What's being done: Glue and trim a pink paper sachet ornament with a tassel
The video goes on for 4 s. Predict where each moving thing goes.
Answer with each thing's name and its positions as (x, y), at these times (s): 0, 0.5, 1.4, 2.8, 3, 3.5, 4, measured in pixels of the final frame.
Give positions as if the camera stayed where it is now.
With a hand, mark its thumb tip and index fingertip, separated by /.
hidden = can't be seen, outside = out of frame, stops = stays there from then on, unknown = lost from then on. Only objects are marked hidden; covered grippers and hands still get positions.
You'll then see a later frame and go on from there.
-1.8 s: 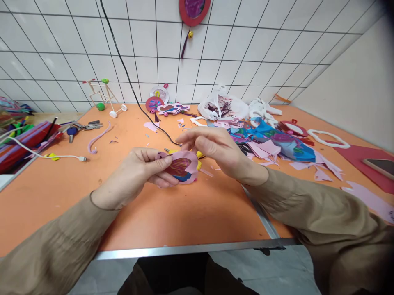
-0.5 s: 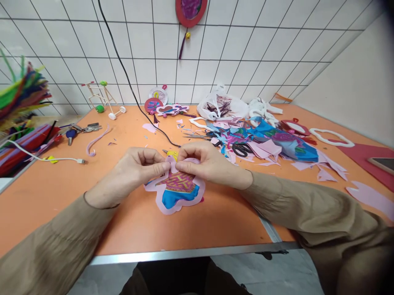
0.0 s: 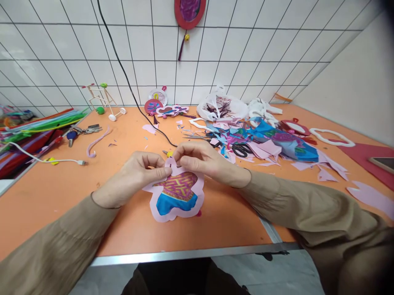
pink paper sachet ornament with tassel: (178, 192) (181, 199) (178, 206) (178, 193) (177, 164) (167, 157) (164, 163)
yellow hot glue gun: (171, 154) (171, 154) (171, 154) (187, 158) (185, 158) (194, 148) (208, 132)
left hand: (178, 172)/(167, 178) (185, 177)/(175, 180) (183, 181)/(173, 186) (176, 172)/(173, 174) (167, 163)/(170, 164) (159, 154)/(164, 153) (155, 147)/(154, 152)
right hand: (173, 162)/(180, 167) (173, 164)/(182, 168) (199, 121)/(207, 135) (200, 156)/(189, 155) (197, 153)/(188, 151) unknown

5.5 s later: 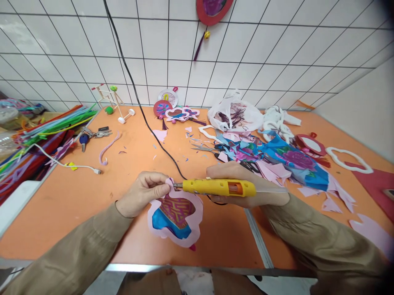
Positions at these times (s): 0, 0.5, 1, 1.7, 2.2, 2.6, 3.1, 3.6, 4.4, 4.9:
pink paper sachet ornament with tassel: (176, 216) (175, 216) (174, 217) (174, 218) (171, 217) (169, 224) (179, 229) (184, 231) (182, 238) (183, 221)
yellow hot glue gun: (217, 188) (217, 196) (219, 197) (219, 197) (215, 177) (189, 186) (187, 194) stops
left hand: (172, 187)/(173, 190) (170, 186)/(174, 194) (171, 188)/(172, 197) (172, 188)/(171, 198) (171, 186)/(170, 196) (176, 190)/(170, 201) (189, 200)/(180, 210) (191, 208)/(171, 213) (190, 213)/(179, 218) (178, 189)/(179, 195)
right hand: (209, 197)/(216, 196) (208, 191)/(212, 193) (209, 191)/(212, 192) (208, 193)/(211, 193) (203, 181)/(202, 177) (205, 181)/(189, 176) (177, 200)/(183, 199) (182, 191)/(190, 199) (181, 211)/(191, 209) (185, 196)/(194, 194)

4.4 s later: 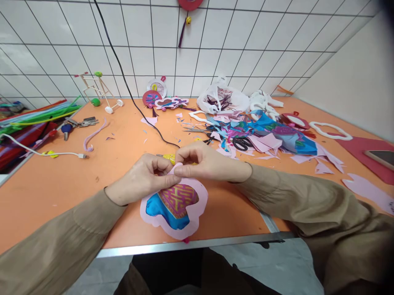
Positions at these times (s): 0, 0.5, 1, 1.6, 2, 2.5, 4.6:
pink paper sachet ornament with tassel: (175, 203) (175, 186) (170, 171) (172, 184) (171, 184) (172, 188) (164, 166)
left hand: (183, 177)/(172, 186) (167, 150)/(170, 162) (163, 142)/(164, 160) (169, 147)/(168, 168) (173, 156)/(168, 168) (175, 162)/(168, 174) unknown
right hand: (172, 172)/(183, 173) (175, 157)/(186, 160) (179, 145)/(187, 151) (174, 166)/(182, 170) (172, 167)/(179, 170) (169, 169)/(179, 168) (195, 127)/(189, 150)

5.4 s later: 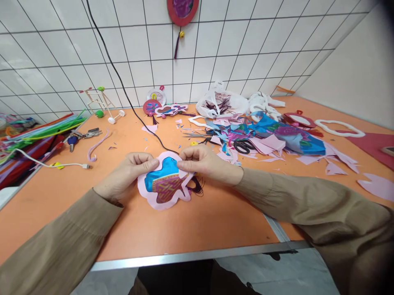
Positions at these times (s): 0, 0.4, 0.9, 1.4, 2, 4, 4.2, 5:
pink paper sachet ornament with tassel: (165, 181) (159, 185) (159, 196) (157, 208) (156, 196) (158, 201) stops
yellow hot glue gun: (193, 145) (193, 145) (187, 167) (184, 150) (205, 117) hidden (187, 173) (187, 174)
left hand: (161, 160)/(152, 173) (163, 163)/(152, 175) (164, 177)/(154, 183) (164, 184)/(154, 190) (163, 166)/(152, 179) (165, 170)/(162, 182) stops
right hand: (174, 162)/(184, 169) (194, 161)/(188, 163) (191, 165)/(185, 163) (190, 156)/(191, 158) (203, 134)/(200, 128) unknown

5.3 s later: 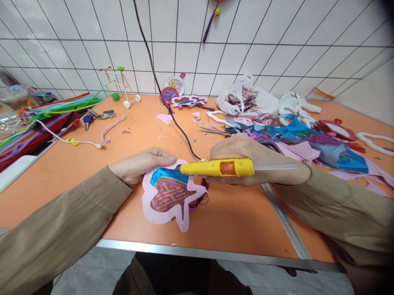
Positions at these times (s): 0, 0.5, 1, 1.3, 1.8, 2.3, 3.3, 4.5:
pink paper sachet ornament with tassel: (169, 193) (171, 190) (175, 190) (176, 188) (176, 192) (177, 194) (179, 186) (187, 163)
yellow hot glue gun: (217, 168) (228, 148) (204, 156) (191, 155) stops
left hand: (181, 161)/(177, 172) (180, 160)/(172, 171) (184, 160)/(175, 171) (186, 160)/(169, 173) (190, 166)/(171, 177) (187, 176)/(179, 179) (186, 163)/(173, 172) (178, 143)/(179, 156)
right hand: (206, 178)/(226, 173) (212, 162)/(211, 158) (211, 160)/(191, 142) (216, 157)/(193, 141) (192, 161)/(201, 170) (191, 164)/(202, 176) (194, 157)/(207, 174) (197, 156)/(207, 159)

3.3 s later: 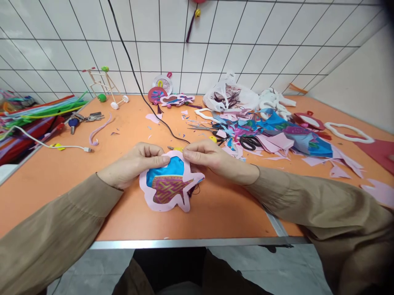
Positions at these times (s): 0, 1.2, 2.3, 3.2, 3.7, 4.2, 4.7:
pink paper sachet ornament with tassel: (167, 182) (175, 160) (170, 165) (168, 173) (169, 172) (171, 167) (174, 180)
left hand: (173, 159)/(162, 169) (165, 142)/(167, 154) (170, 144)/(161, 160) (168, 141)/(160, 161) unknown
right hand: (178, 153)/(193, 169) (183, 153)/(193, 155) (181, 159)/(181, 159) (178, 163)/(180, 163) (178, 164)/(181, 162) (179, 160)/(182, 159) (178, 154)/(182, 158)

